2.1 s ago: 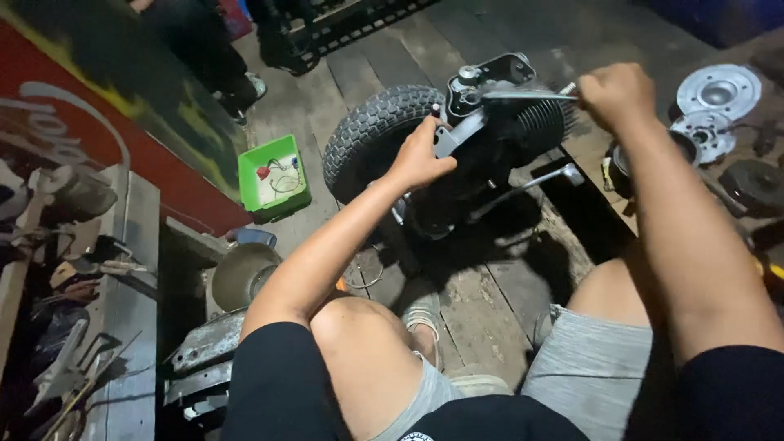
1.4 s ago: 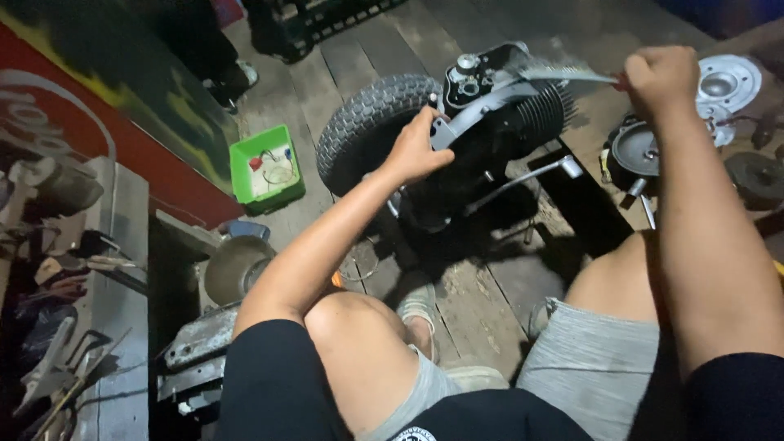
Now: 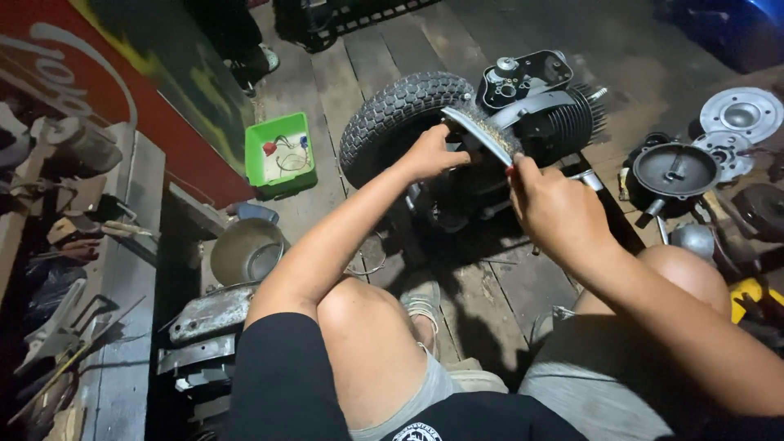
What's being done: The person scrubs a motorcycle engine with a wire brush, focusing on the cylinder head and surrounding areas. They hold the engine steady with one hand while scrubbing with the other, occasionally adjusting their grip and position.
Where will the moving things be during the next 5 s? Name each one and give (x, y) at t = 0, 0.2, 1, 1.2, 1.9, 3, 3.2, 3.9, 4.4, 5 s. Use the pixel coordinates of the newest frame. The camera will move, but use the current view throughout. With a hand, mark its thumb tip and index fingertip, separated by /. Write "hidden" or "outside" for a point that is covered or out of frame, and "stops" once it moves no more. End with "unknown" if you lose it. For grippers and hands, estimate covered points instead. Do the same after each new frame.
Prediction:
wire brush with red handle: (488, 138) (481, 122) (509, 109) (507, 103) (510, 106) (515, 107) (519, 121) (515, 109) stops
left hand: (473, 158)/(464, 137) (477, 154)/(468, 129) (480, 154)/(466, 119) stops
right hand: (513, 184)/(521, 167) (505, 162)/(521, 154) (526, 142)/(527, 122) (525, 134)/(524, 117) (534, 136)/(533, 124) (532, 145)/(534, 138) (536, 161)/(542, 155) (533, 153)/(534, 147) (528, 146)/(531, 140) (525, 144)/(531, 145)

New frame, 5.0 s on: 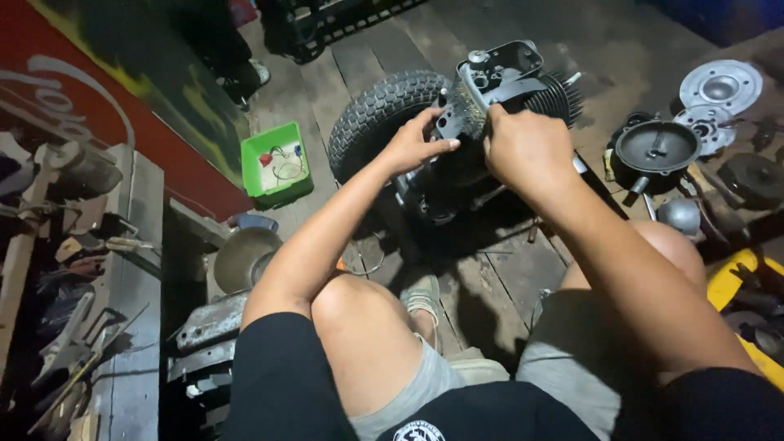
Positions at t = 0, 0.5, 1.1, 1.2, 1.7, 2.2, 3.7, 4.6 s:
right hand: (490, 130)/(498, 131) (495, 136)/(497, 144) (491, 116)/(498, 133) (486, 125)/(493, 140) (479, 106)/(491, 120) (485, 134)/(490, 140) (485, 127)/(493, 146) (484, 121)/(490, 138)

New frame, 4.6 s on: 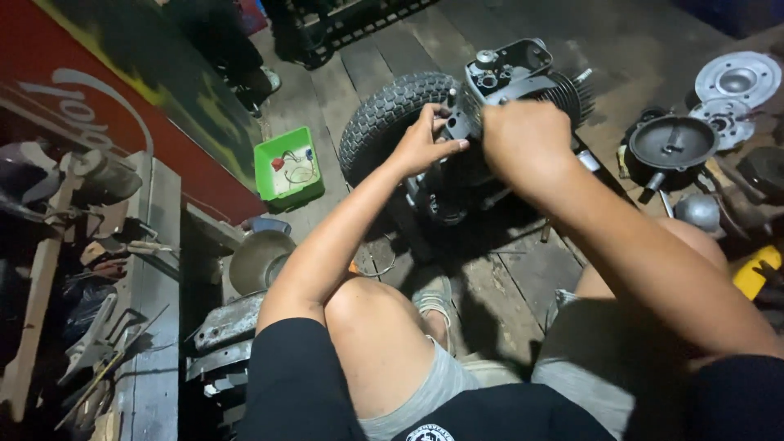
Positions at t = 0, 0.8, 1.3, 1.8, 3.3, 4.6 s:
wire brush with red handle: (474, 104) (476, 100) (476, 103) (501, 73) (524, 52) (524, 70)
right hand: (493, 119)/(500, 136) (495, 117)/(503, 137) (506, 128)/(510, 141) (535, 93)/(543, 87) (543, 86)/(557, 92) (534, 107)/(544, 115)

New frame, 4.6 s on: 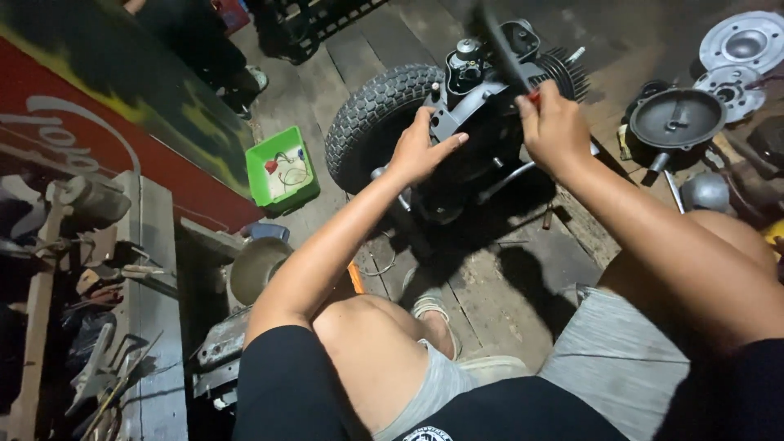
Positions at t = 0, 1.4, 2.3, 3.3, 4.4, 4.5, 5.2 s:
wire brush with red handle: (508, 59) (503, 65) (532, 47) (508, 69) (504, 58) (536, 40) (503, 68)
right hand: (522, 99)/(533, 105) (516, 108)/(534, 109) (531, 99)/(546, 104) (523, 112)/(537, 115) (516, 104)/(531, 110) (535, 82)/(546, 93) (510, 118)/(522, 118)

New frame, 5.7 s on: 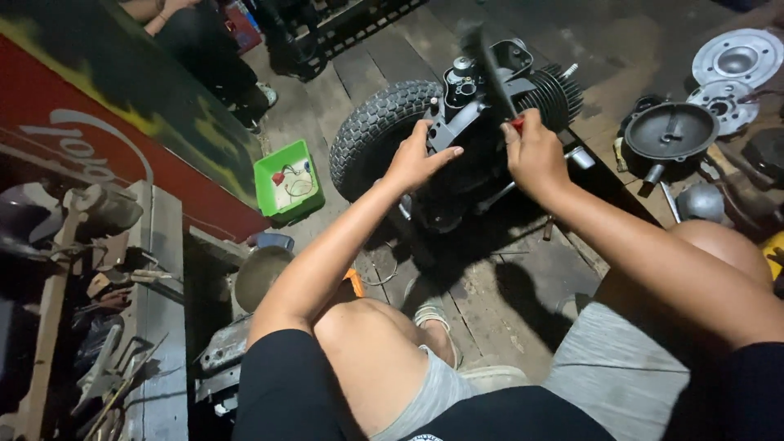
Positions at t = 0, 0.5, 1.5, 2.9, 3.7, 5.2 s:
wire brush with red handle: (495, 78) (505, 74) (464, 96) (449, 100) (459, 94) (452, 86)
right hand: (502, 129)/(516, 128) (504, 126)/(518, 124) (481, 134)/(495, 131) (467, 144)/(484, 144) (472, 135)/(491, 138) (462, 129)/(478, 132)

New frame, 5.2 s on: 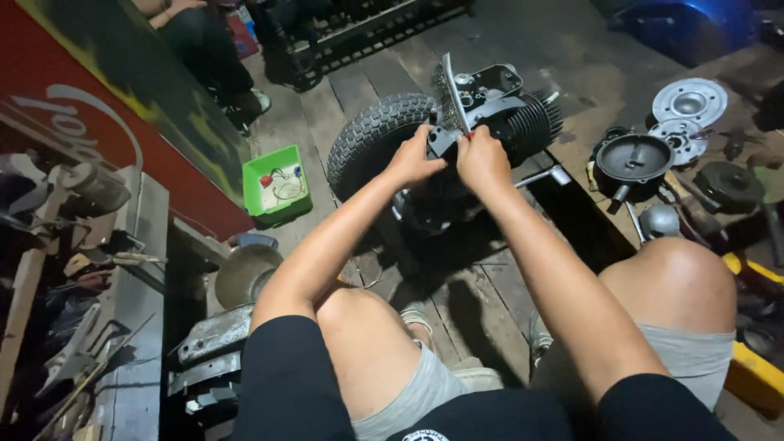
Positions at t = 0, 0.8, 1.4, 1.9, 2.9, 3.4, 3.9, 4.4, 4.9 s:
wire brush with red handle: (454, 98) (454, 105) (454, 102) (455, 122) (451, 109) (444, 106) (445, 117) (448, 118) (447, 124)
right hand: (460, 138)/(474, 142) (460, 146)/(474, 151) (462, 138)/(476, 144) (464, 162)/(480, 167) (465, 140)/(473, 136) (466, 124)/(465, 126) (461, 141)/(468, 154) (469, 145)/(474, 146) (473, 158)/(467, 154)

